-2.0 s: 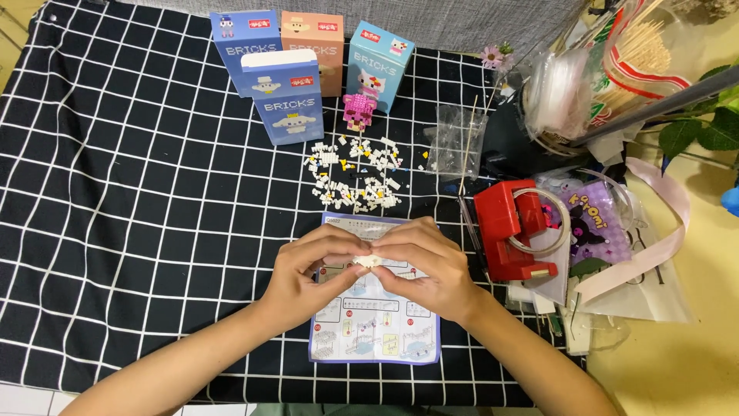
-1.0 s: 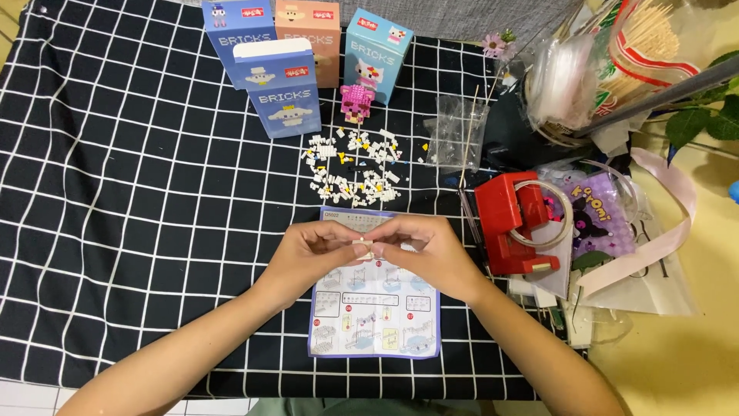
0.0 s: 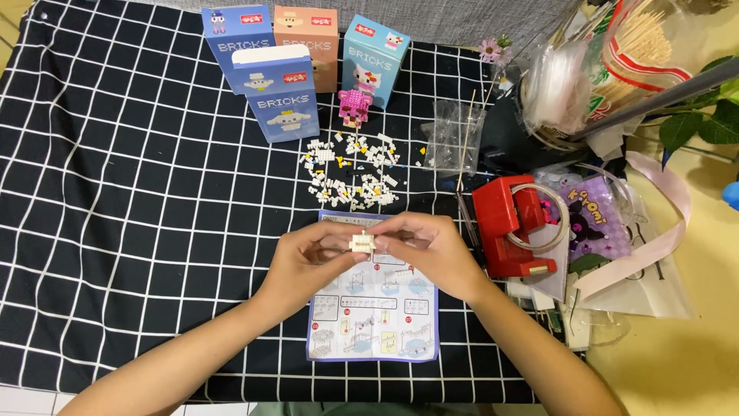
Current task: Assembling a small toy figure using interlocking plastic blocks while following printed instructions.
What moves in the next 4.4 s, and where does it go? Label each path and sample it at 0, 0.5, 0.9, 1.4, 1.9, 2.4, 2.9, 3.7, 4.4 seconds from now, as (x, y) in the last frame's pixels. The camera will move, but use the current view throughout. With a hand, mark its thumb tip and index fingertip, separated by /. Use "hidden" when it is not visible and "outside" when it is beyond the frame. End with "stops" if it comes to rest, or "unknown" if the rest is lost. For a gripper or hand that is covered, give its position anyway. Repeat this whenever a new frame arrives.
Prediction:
white brick assembly: (361, 243) (338, 213) (337, 210) (348, 224) (358, 240) (358, 241) (362, 243) stops
left hand: (368, 258)/(370, 225) (344, 227)/(339, 200) (338, 224)/(336, 198) (352, 241)/(349, 212) (363, 257)/(364, 227) (363, 257)/(362, 229) (365, 260)/(366, 233) (363, 262)/(368, 235) (371, 261)/(373, 232)
right hand: (377, 243)/(369, 231) (396, 232)/(384, 229) (399, 243)/(389, 244) (379, 249)/(371, 248) (376, 243)/(368, 242) (375, 244)/(366, 245) (373, 254)/(371, 234) (371, 256)/(373, 238) (378, 246)/(371, 234)

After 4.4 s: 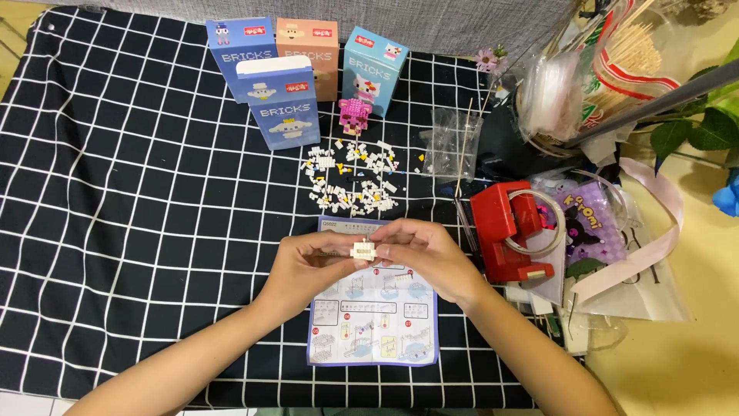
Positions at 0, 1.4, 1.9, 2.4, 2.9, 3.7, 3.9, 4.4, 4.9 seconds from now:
white brick assembly: (363, 250) (343, 228) (345, 233) (360, 252) (363, 255) (365, 253) stops
left hand: (370, 266)/(372, 236) (349, 245)/(347, 216) (346, 248)/(351, 218) (363, 267)/(368, 242) (368, 269)/(373, 247) (361, 263)/(375, 240) (361, 263)/(374, 241) (364, 268)/(379, 249) (362, 264)/(378, 248)
right hand: (377, 251)/(370, 239) (406, 241)/(390, 242) (390, 256)/(387, 259) (374, 253)/(367, 250) (376, 254)/(368, 250) (379, 260)/(374, 248) (376, 259)/(375, 249) (382, 267)/(378, 256) (384, 255)/(375, 247)

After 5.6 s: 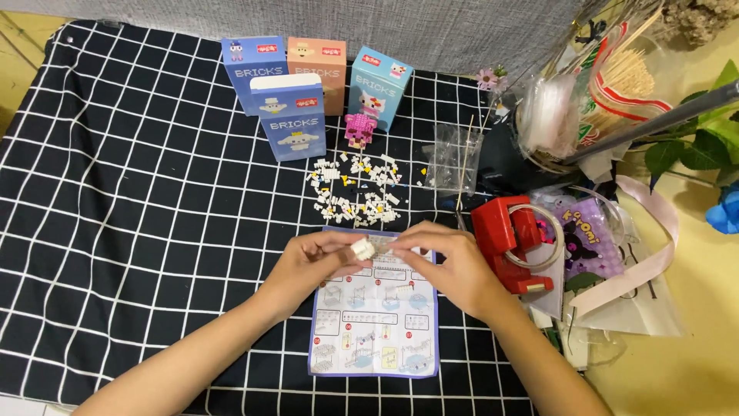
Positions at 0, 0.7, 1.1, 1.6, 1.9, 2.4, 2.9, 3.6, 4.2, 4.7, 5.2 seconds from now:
left hand: (356, 256)/(366, 238) (354, 252)/(363, 242) (351, 244)/(362, 237) (359, 259)/(366, 251) (361, 266)/(365, 255) (360, 267)/(357, 255) (359, 263)/(358, 255) (363, 268)/(360, 257) (367, 270)/(366, 250) (364, 269)/(367, 244) (367, 272)/(367, 232)
right hand: (400, 255)/(387, 250) (405, 275)/(398, 277) (409, 296)/(409, 294) (396, 266)/(384, 262) (387, 271)/(382, 248) (370, 269)/(367, 245) (372, 264)/(365, 251) (370, 265)/(364, 247) (372, 265)/(364, 248) (373, 264)/(365, 250) (371, 266)/(367, 244)

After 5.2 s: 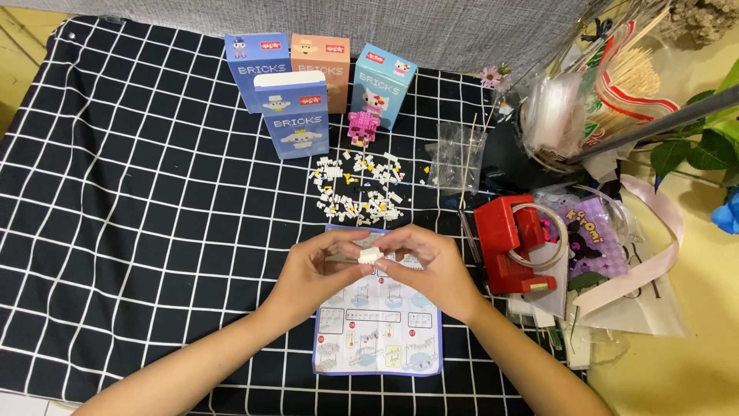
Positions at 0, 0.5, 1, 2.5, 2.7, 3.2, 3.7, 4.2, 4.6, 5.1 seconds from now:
white brick assembly: (369, 255) (371, 263) (368, 250) (366, 263) (365, 261) (362, 251) (376, 270) (378, 291) (379, 292) (373, 281)
left hand: (372, 271)/(372, 232) (375, 279)/(378, 265) (370, 266)/(374, 250) (371, 276)/(364, 278) (368, 273)/(363, 276) (357, 246)/(358, 265) (371, 281)/(375, 275) (377, 304)/(375, 298) (384, 301)/(386, 297) (380, 290)/(384, 285)
right hand: (376, 266)/(373, 244) (374, 268)/(369, 253) (374, 272)/(369, 241) (371, 276)/(364, 251) (371, 274)/(363, 251) (414, 258)/(402, 239) (402, 266)/(393, 258) (392, 298)/(380, 287) (391, 302)/(372, 282) (386, 296)/(367, 269)

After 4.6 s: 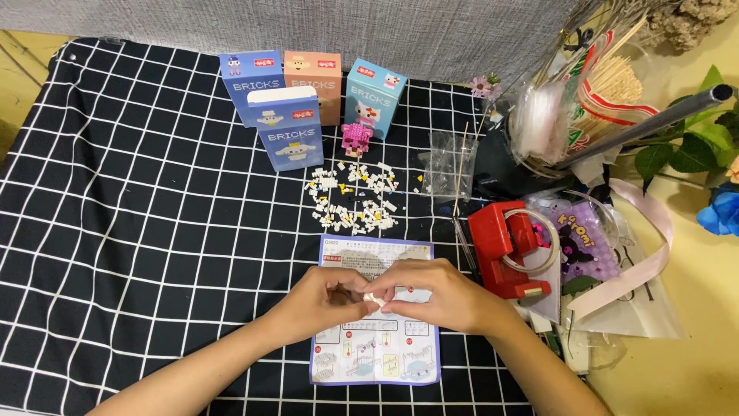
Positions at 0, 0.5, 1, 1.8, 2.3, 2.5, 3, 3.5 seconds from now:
white brick assembly: (373, 299) (366, 289) (366, 283) (367, 285) (369, 281) (369, 283) (365, 284) (368, 291)
left hand: (378, 308)/(380, 305) (374, 298)/(378, 292) (370, 297)/(371, 285) (369, 301)/(372, 287) (367, 289)/(370, 283) (370, 301)/(373, 265) (366, 306)/(364, 275) (364, 301)/(363, 280)
right hand: (385, 309)/(366, 290) (380, 303)/(360, 277) (378, 297)/(368, 269) (377, 298)/(371, 273) (380, 280)/(371, 272) (382, 278)/(372, 272) (375, 299)/(370, 270) (373, 307)/(372, 282)

